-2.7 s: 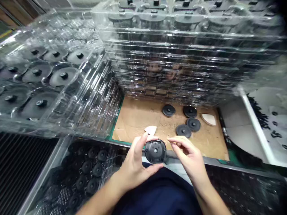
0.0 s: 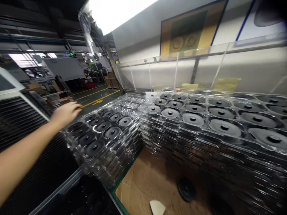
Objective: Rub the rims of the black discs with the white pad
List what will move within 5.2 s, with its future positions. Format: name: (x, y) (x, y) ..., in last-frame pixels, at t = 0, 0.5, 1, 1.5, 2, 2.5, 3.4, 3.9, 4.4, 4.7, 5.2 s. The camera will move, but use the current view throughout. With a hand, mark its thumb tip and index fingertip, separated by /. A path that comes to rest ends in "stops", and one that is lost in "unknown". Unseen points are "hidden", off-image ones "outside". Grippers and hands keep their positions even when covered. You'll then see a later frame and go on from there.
black disc: hidden hidden hidden hidden hidden outside (149, 198) outside outside outside (148, 211)
white wedge-shaped pad: (157, 208) (157, 208) (157, 208) (157, 208) (157, 208) (157, 208) (138, 194) outside outside outside outside

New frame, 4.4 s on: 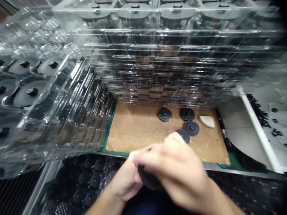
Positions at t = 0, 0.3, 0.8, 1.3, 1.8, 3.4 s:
black disc: (149, 177) (144, 157) (141, 148) (144, 147) (148, 159) (144, 152)
white wedge-shaped pad: (156, 145) (157, 143) (154, 140) (161, 141) (152, 183) (139, 171)
left hand: (144, 174)/(159, 150) (132, 165)/(147, 140) (131, 152)/(140, 136) (140, 154)/(145, 138) (158, 170)/(152, 141) (141, 168)/(144, 140)
right hand: (158, 157)/(141, 152) (157, 140)/(152, 138) (157, 142)/(153, 136) (159, 145)/(153, 137) (155, 175)/(141, 169) (142, 175)/(129, 169)

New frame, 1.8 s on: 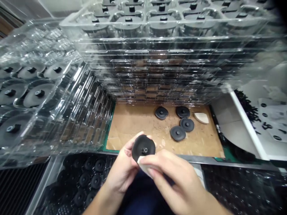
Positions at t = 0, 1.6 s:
black disc: (143, 149) (139, 143)
white wedge-shaped pad: (144, 164) (135, 157)
left hand: (152, 157)/(147, 134) (136, 155)/(140, 133)
right hand: (148, 160)/(136, 155) (137, 160)/(125, 156)

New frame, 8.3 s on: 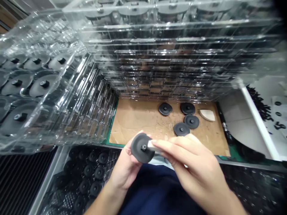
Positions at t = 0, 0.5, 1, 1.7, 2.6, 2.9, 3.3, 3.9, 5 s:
black disc: (143, 148) (145, 141) (146, 150) (146, 153) (152, 165) (154, 148) (153, 147) (150, 153) (155, 159)
white wedge-shaped pad: (153, 146) (161, 150) (145, 145) (167, 132) (164, 159) (163, 170) (198, 149) (153, 164) (173, 151)
left hand: (144, 157)/(145, 134) (140, 145)/(145, 129) (150, 148)/(150, 133) (144, 160)/(151, 135) (154, 161)/(158, 137) (153, 162)/(152, 132) (154, 161)/(152, 131) (152, 163)/(157, 137) (142, 166)/(159, 140)
right hand: (162, 150)/(146, 146) (164, 145)/(160, 143) (148, 148)/(139, 144) (171, 133)/(162, 128) (167, 153)/(149, 149) (171, 170)/(159, 163) (190, 150)/(182, 137) (162, 166)/(147, 161) (174, 148)/(169, 142)

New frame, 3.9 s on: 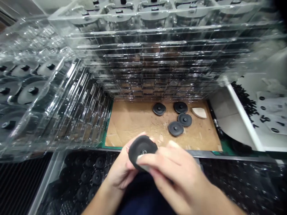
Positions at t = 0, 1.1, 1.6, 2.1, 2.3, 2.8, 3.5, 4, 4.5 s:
black disc: (142, 152) (145, 157) (141, 154) (138, 151) (136, 150) (142, 146) (145, 154) (142, 156) (133, 151)
white wedge-shaped pad: (143, 162) (167, 149) (160, 146) (144, 140) (160, 139) (128, 148) (140, 133) (146, 125) (141, 134)
left hand: (142, 161)/(149, 136) (132, 164)/(151, 139) unknown
right hand: (152, 163)/(138, 160) (168, 146)/(163, 140) (156, 159)/(139, 159) (157, 143)/(143, 143) (163, 139)/(157, 136) (150, 155)/(140, 142) (162, 147)/(149, 141) (155, 126)/(144, 125) (149, 132)/(143, 131)

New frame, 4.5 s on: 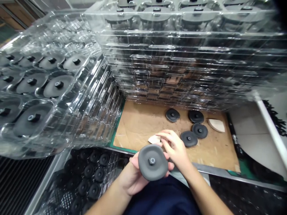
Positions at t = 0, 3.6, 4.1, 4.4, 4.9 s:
black disc: hidden hidden outside (156, 157) (178, 172)

